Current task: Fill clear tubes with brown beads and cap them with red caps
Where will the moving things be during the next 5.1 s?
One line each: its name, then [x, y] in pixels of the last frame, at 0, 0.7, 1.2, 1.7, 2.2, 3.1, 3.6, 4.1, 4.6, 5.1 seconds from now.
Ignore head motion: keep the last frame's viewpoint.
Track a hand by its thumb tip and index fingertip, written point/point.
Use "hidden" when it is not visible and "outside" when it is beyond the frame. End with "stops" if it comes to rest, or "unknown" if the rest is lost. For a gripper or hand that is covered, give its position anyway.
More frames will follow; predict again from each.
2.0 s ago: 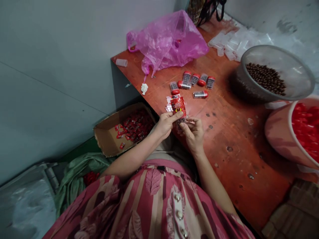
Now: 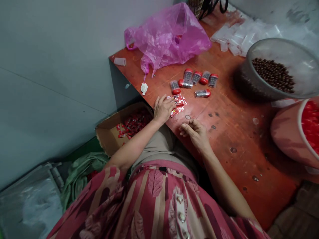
red-capped tube of beads: [202, 94] [202, 94] [203, 93] [201, 89] [179, 128] [183, 126] [182, 124] [182, 120] [172, 121] hidden
red printed label sleeve: hidden [177, 115] [173, 113] [169, 112] [169, 109] [181, 111] [181, 110] [181, 111] [171, 116] hidden
left hand: [174, 106]/[176, 105] [177, 110]/[174, 116] [174, 113]/[172, 117] [171, 109]/[170, 113] [171, 107]/[168, 111] [187, 117]/[185, 121] [189, 117]/[186, 119] [185, 116]/[184, 120] [177, 125]/[176, 126] [178, 118]/[177, 109]
right hand: [182, 125]/[184, 126] [180, 107]/[186, 102] [198, 96]/[201, 97] [197, 92]/[202, 90] [177, 135]/[179, 131] [183, 128]/[184, 128] [183, 126]/[184, 126] [182, 127]/[184, 123] [174, 128]/[182, 124] [186, 121]/[187, 120]

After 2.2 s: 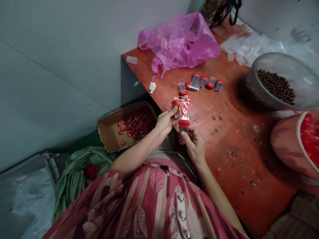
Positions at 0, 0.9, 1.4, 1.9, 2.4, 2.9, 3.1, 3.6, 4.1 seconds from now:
red-capped tube of beads: [184, 127] [188, 126] [187, 123] [188, 119] [179, 119] hidden hidden hidden hidden
red printed label sleeve: [176, 108] [188, 111] [188, 109] [189, 110] [178, 115] hidden hidden hidden hidden
left hand: [179, 106]/[175, 111] [194, 116]/[191, 120] [196, 116]/[193, 118] [193, 116]/[190, 119] [184, 123]/[182, 125] [184, 118]/[184, 110] [184, 114]/[187, 113] [191, 115]/[187, 120] [186, 110]/[182, 115]
right hand: [182, 133]/[184, 130] [189, 127]/[189, 128] [189, 125]/[189, 126] [188, 125]/[189, 123] [180, 126]/[187, 124] [191, 121]/[192, 121] [195, 119]/[195, 120] [192, 109]/[195, 106] [194, 91]/[194, 87]

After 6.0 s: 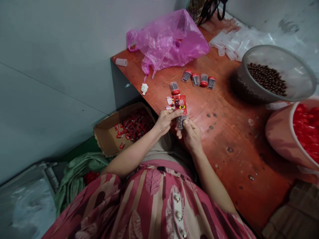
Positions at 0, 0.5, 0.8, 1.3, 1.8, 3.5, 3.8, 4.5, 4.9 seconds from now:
red-capped tube of beads: [181, 120] [179, 120] [179, 121] [178, 117] [169, 118] hidden hidden hidden hidden
red-capped tube of beads: [211, 83] [211, 83] [211, 83] [211, 83] [211, 83] [213, 80] [212, 82] [178, 103] [179, 104]
red printed label sleeve: [180, 106] [176, 107] [178, 108] [177, 111] [167, 113] hidden hidden hidden hidden
left hand: [185, 111]/[182, 121] [182, 112]/[179, 118] [185, 114]/[187, 119] [184, 117]/[178, 125] [174, 121]/[172, 123] [181, 113]/[175, 119] [180, 109]/[176, 113] [172, 110]/[172, 114] [173, 108]/[173, 113]
right hand: [185, 120]/[179, 126] [182, 122]/[179, 122] [183, 122]/[179, 125] [183, 121]/[183, 124] [173, 124]/[177, 123] [209, 82]/[208, 89] [208, 82]/[215, 83] [181, 104]/[184, 104] [183, 104]/[185, 105]

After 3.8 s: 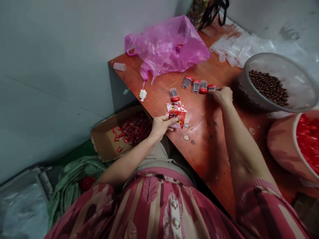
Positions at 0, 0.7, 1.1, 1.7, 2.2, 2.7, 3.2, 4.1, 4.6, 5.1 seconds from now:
red-capped tube of beads: [212, 90] [178, 112] [179, 114] [189, 125] [176, 139] [181, 136] [183, 135] [181, 131] [181, 129] [176, 129]
red printed label sleeve: [176, 119] [173, 121] [172, 123] [167, 119] [172, 120] [178, 122] [180, 120] [180, 119] [180, 120] [176, 123]
left hand: [179, 118]/[175, 122] [171, 120]/[171, 123] [171, 119]/[171, 123] [170, 117]/[167, 123] [174, 116]/[173, 122] [184, 127]/[179, 127] [184, 129]/[182, 129] [183, 127]/[180, 128] [184, 129]/[180, 132] [183, 132]/[178, 135]
right hand: [208, 89]/[215, 91] [180, 113]/[183, 113] [182, 114]/[184, 115] [191, 127]/[193, 127] [178, 140]/[181, 137] [181, 137]/[184, 135] [182, 136]/[185, 134] [179, 135]/[184, 133] [181, 134]/[187, 132] [179, 136]/[185, 134]

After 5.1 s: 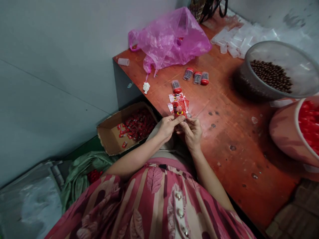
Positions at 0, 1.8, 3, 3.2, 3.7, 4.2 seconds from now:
red-capped tube of beads: [205, 78] [205, 78] [184, 119] stops
red printed label sleeve: hidden [185, 108] [174, 104] [180, 106] [186, 107] [185, 108]
right hand: [182, 122]/[187, 121] [189, 107]/[192, 101] [184, 121]/[183, 118] [185, 120]/[184, 119] [188, 122]/[186, 122] [187, 120]/[190, 119]

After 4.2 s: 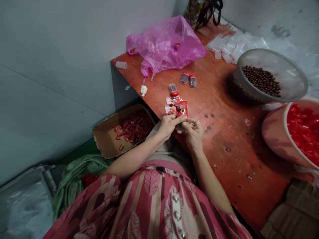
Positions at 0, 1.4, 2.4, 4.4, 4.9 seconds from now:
red-capped tube of beads: [193, 80] [193, 80] [193, 80] hidden [176, 119]
left hand: [188, 117]/[184, 122] [187, 120]/[186, 124] [171, 111]/[173, 105] [164, 104]/[163, 110] [171, 106]/[170, 111]
right hand: [183, 122]/[187, 122] [182, 126]/[184, 126] [178, 124]/[180, 127] unknown

